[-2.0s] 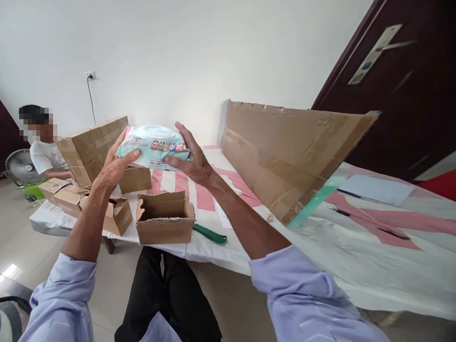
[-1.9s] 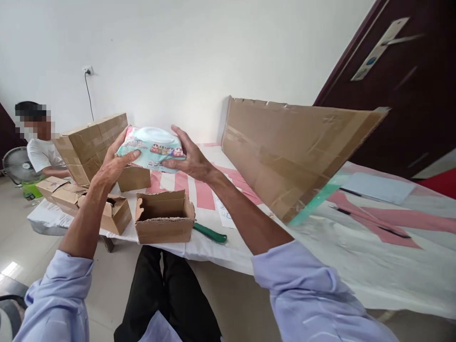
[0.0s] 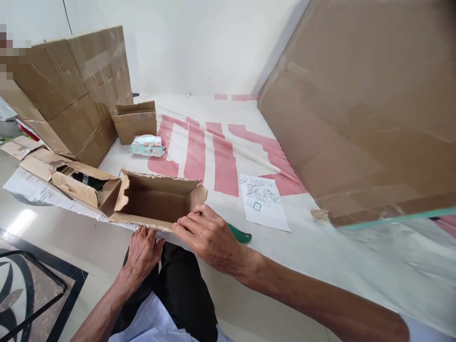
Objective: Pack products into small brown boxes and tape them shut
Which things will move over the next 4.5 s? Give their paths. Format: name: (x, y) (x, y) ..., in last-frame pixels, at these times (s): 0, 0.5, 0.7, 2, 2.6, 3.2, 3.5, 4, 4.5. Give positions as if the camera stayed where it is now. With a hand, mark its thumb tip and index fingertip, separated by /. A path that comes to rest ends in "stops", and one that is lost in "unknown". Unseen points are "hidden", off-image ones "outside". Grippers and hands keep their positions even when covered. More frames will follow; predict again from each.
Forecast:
small brown cardboard box: (160, 201) (158, 168) (142, 157) (146, 115) stops
small brown cardboard box: (84, 191) (84, 191) (84, 191) (110, 195) (154, 197) (161, 204) (161, 200) (158, 193) (158, 192)
scrap of clear tape: (320, 215) (320, 215) (320, 215) (320, 215) (320, 215) (320, 215) (320, 215) (338, 191) (337, 195)
left hand: (157, 239)/(158, 237) (162, 217)/(165, 198) (159, 217)/(162, 203) (92, 206)/(82, 194) (137, 207)/(130, 173) (147, 212)/(141, 182) (145, 198)/(142, 184) (144, 194)/(140, 181) (144, 194)/(139, 179)
right hand: (183, 222)/(177, 235) (170, 182)/(170, 184) (153, 165)/(147, 167) (136, 182)/(138, 187) (178, 170)/(193, 182) (185, 191)/(186, 194) (180, 223)/(173, 227) (331, 185)/(316, 187) (326, 199)/(311, 200)

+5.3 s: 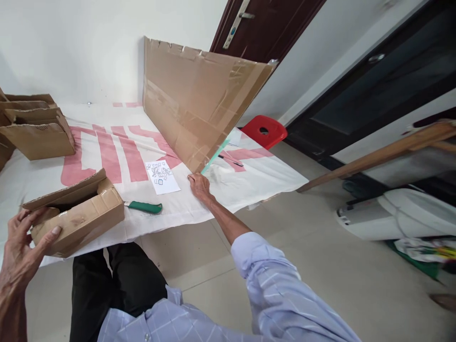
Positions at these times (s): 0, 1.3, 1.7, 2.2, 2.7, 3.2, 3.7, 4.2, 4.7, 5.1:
scrap of clear tape: (191, 177) (185, 214) (196, 243) (214, 267) (229, 282) (203, 280) outside outside hidden (225, 341)
left hand: (57, 224)/(48, 210) (187, 211)/(177, 207) (180, 233)/(171, 225) (183, 230)/(170, 226) (200, 252)/(180, 242) (170, 240)/(156, 234) (186, 261)/(208, 254) (181, 254)/(190, 252) (186, 260)/(202, 263) (175, 242)/(172, 244)
right hand: (191, 178)/(188, 180) (184, 210)/(179, 209) (190, 216)/(183, 214) (193, 226)/(187, 218) (194, 233)/(187, 241) (211, 240)/(194, 237) (198, 243)/(190, 241) (203, 242)/(191, 236) (181, 248)/(172, 244) (173, 247)/(161, 231)

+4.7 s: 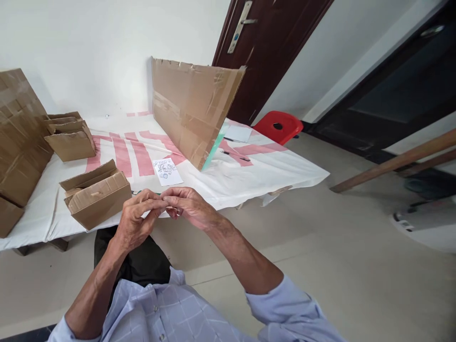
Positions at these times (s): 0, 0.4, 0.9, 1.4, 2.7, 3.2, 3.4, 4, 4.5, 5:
small brown cardboard box: (97, 196) (97, 196) (97, 196) (97, 196) (97, 196) (108, 199) (109, 200) (113, 197) (112, 198) (111, 202)
scrap of clear tape: (163, 204) (158, 200) (161, 199) (155, 203) (194, 169) (196, 177) stops
left hand: (165, 207)/(173, 207) (158, 197)/(159, 202) (160, 210)/(166, 199) (153, 203)/(158, 208) (85, 207)/(85, 202) (91, 224)/(72, 197) (94, 226)/(76, 199) (108, 225)/(82, 199) (113, 228)/(85, 196) (109, 229)/(83, 201)
right hand: (161, 199)/(160, 203) (158, 201)/(153, 196) (160, 200)/(155, 209) (152, 203)/(158, 200) (194, 167)/(192, 172) (199, 170)/(197, 173) unknown

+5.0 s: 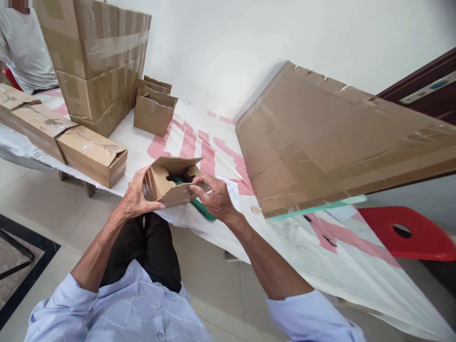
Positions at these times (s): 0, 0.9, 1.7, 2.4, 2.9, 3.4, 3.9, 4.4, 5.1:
small brown cardboard box: (173, 182) (168, 187) (167, 178) (169, 183) (165, 184) (170, 195) (173, 196) (180, 191) (177, 189)
green jar: (178, 180) (178, 180) (178, 180) (178, 180) (178, 180) (164, 191) (159, 193) (167, 184) (166, 184)
left hand: (163, 207)/(152, 166) (150, 189)/(150, 166) (151, 166)/(154, 155) (152, 159)/(148, 143) (151, 163)/(147, 147) (143, 171)/(141, 157) (145, 172)/(146, 157) (152, 164)/(156, 154) (154, 167)/(157, 163)
right hand: (189, 184)/(193, 187) (168, 215)/(164, 213) (181, 174)/(178, 181) (159, 188)/(151, 192) (204, 203)/(203, 199) (172, 194)/(170, 191) (171, 198)/(166, 197) (174, 197)/(169, 180) (172, 193)/(163, 176)

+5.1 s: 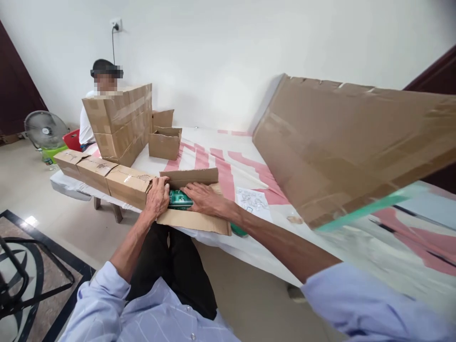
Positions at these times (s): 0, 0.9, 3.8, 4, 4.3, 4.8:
small brown cardboard box: (192, 202) (194, 213) (188, 179) (174, 169) (173, 165) (170, 157)
small brown cardboard box: (130, 185) (130, 185) (130, 185) (130, 185) (130, 185) (137, 178)
green jar: (181, 199) (205, 173) (174, 148) (168, 143) stops
left hand: (168, 185)/(171, 181) (177, 177)/(180, 147) (171, 153)/(165, 149) unknown
right hand: (189, 207)/(180, 193) (209, 188)/(201, 157) (206, 172)/(205, 173) (192, 163)/(190, 161) (181, 173)/(180, 161) (175, 165)/(173, 162)

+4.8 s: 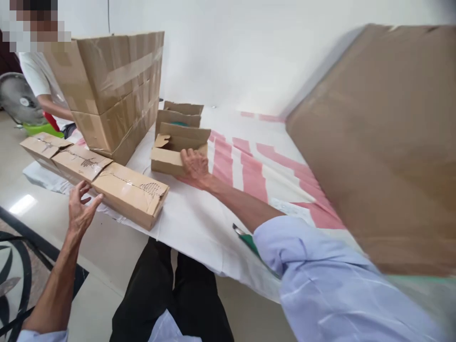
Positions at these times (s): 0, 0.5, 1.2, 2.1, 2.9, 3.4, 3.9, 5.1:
small brown cardboard box: (179, 152) (181, 129) stops
small brown cardboard box: (131, 194) (160, 199) (187, 207) (189, 220) (181, 225) (180, 224) (181, 223) (191, 236)
green utility knife: (249, 241) (249, 241) (249, 241) (254, 220) (186, 215) (182, 208) (255, 199) (269, 257)
left hand: (101, 195)/(85, 181) (133, 213)/(124, 206) (168, 243)/(156, 196) (166, 251)/(151, 205) (161, 253)/(155, 213) (158, 250)/(152, 210) (146, 244)/(146, 205) (141, 236)/(147, 192)
right hand: (184, 162)/(181, 156) (184, 132)/(187, 131) (236, 209)/(240, 210) (251, 225)/(249, 229) (186, 219)/(180, 215) (180, 212)/(192, 211) (248, 205)/(239, 203) (215, 285)/(204, 292)

